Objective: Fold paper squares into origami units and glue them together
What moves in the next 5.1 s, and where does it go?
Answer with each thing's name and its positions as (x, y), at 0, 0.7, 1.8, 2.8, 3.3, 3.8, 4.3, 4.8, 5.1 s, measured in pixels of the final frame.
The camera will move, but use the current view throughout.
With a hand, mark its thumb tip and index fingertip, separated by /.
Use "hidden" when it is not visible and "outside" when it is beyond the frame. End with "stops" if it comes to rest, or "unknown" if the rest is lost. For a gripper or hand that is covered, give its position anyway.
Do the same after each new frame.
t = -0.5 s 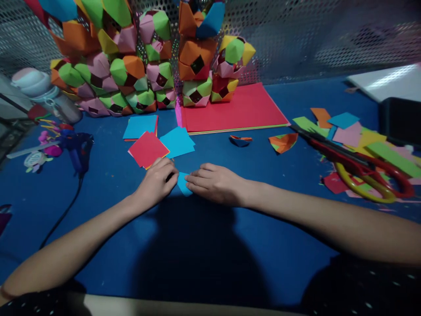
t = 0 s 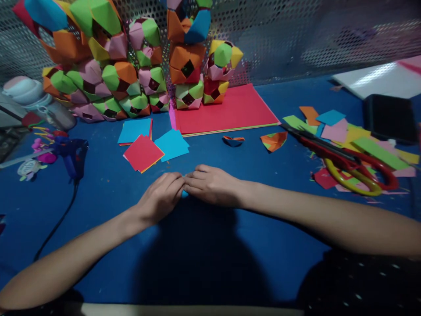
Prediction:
blue origami paper square: (185, 192) (190, 186) (186, 188) (189, 152) (188, 153) (195, 164) stops
left hand: (183, 190)/(189, 185) (182, 194)/(187, 187) (184, 198)/(187, 181) (182, 155)/(177, 154) (184, 154)/(176, 147) (183, 159)/(178, 147) (181, 155)/(183, 153) (179, 165)/(184, 166) (177, 165)/(183, 166)

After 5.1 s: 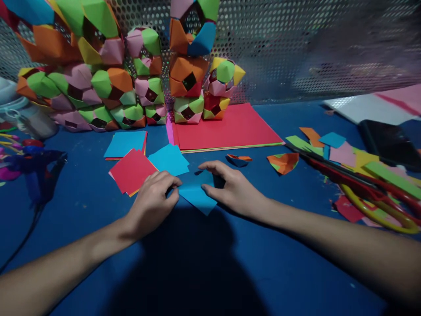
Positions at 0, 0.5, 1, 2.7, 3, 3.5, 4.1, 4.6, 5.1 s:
blue origami paper square: (199, 191) (196, 200) (196, 199) (201, 199) (202, 196) (203, 197) (205, 196) (201, 194) (206, 197)
left hand: (176, 188)/(184, 189) (176, 189)/(184, 193) (177, 189)/(182, 194) (177, 183)/(178, 186) (202, 226)/(215, 218) (200, 217)/(199, 211) (197, 212)/(202, 206) (207, 221)/(202, 208) (199, 215)/(194, 207)
right hand: (206, 185)/(199, 171) (209, 196)/(199, 200) (208, 205)/(206, 209) (220, 222)/(213, 214) (223, 223)/(210, 212) (221, 223)/(207, 211) (220, 219)/(215, 217) (215, 214)/(212, 212) (234, 208)/(231, 208)

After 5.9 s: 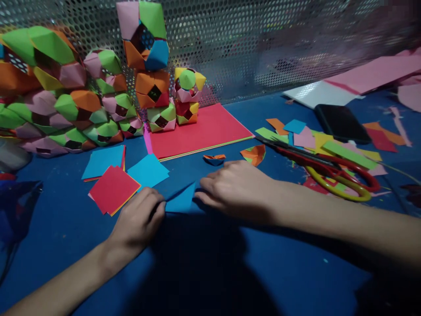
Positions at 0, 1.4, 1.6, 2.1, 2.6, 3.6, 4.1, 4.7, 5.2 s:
blue origami paper square: (182, 200) (178, 203) (179, 210) (180, 213) (181, 214) (173, 203) (173, 204) (175, 199) (174, 198)
left hand: (163, 205)/(166, 204) (157, 203)/(162, 193) (159, 200)/(165, 189) (159, 205)/(172, 197) (160, 209)/(174, 203) (162, 197)/(159, 202) (164, 198)/(161, 196) (161, 191)/(158, 186) (167, 196)/(161, 195)
right hand: (197, 193)/(211, 196) (189, 199)/(177, 185) (195, 200)/(174, 191) (194, 201)/(183, 205) (192, 201)/(190, 210) (185, 197)/(173, 184) (183, 197)/(175, 190) (182, 187)/(184, 186) (181, 189)/(184, 187)

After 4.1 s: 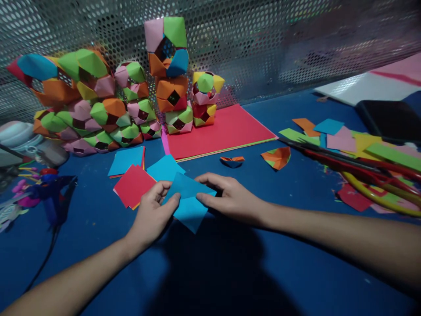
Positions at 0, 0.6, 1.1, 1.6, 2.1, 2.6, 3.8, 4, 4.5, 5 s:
left hand: (181, 195)/(178, 193) (178, 188)/(175, 183) (184, 193)/(178, 191) (185, 195)/(183, 187) (188, 198)/(185, 190) (185, 195)/(185, 190) (188, 196)/(185, 188) (188, 196)/(184, 189) (186, 193)/(184, 184) (183, 190)/(183, 178)
right hand: (199, 195)/(192, 188) (199, 185)/(201, 184) (198, 186)/(200, 185) (195, 195)/(197, 193) (196, 197)/(198, 198) (196, 193)/(196, 195) (200, 190)/(192, 178) (200, 190)/(192, 178) (198, 190)/(192, 178) (199, 185)/(194, 178)

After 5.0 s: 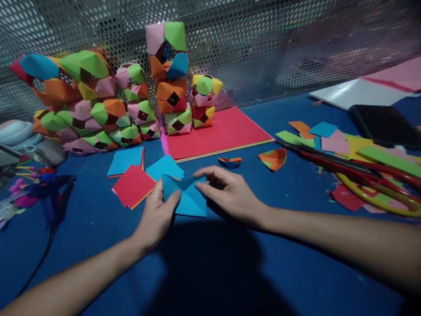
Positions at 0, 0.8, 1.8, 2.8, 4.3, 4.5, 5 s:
blue origami paper square: (185, 195) (195, 210) (194, 213) (194, 209) (192, 207) (193, 206) (192, 202)
left hand: (182, 189)/(182, 178) (192, 197)/(191, 206) (192, 199)/(188, 205) (194, 202)/(194, 198) (188, 196)/(189, 198) (188, 196)/(189, 199) (184, 194)/(188, 190)
right hand: (198, 185)/(193, 177) (194, 193)/(198, 193) (195, 198)/(195, 198) (202, 197)/(193, 202) (196, 198)/(194, 197) (197, 193)/(196, 198) (197, 192)/(195, 195)

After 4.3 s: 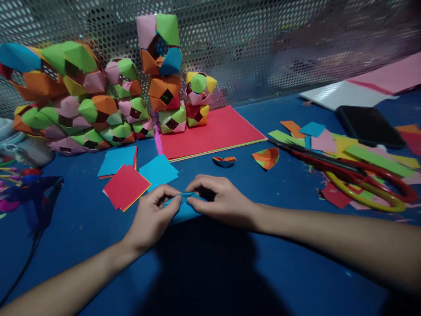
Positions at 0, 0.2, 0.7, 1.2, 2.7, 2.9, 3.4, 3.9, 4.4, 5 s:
blue origami paper square: (185, 209) (186, 208) (185, 203) (186, 204) (183, 204) (185, 207) (188, 213) (191, 221) (190, 219) (187, 211)
left hand: (182, 197)/(182, 199) (182, 197)/(183, 200) (177, 195)/(182, 191) (177, 195)/(187, 190) (177, 196)/(170, 200) (180, 198)/(172, 202) (183, 205)/(174, 208) (186, 204)/(183, 205) (187, 202)/(187, 209) (181, 198)/(180, 204)

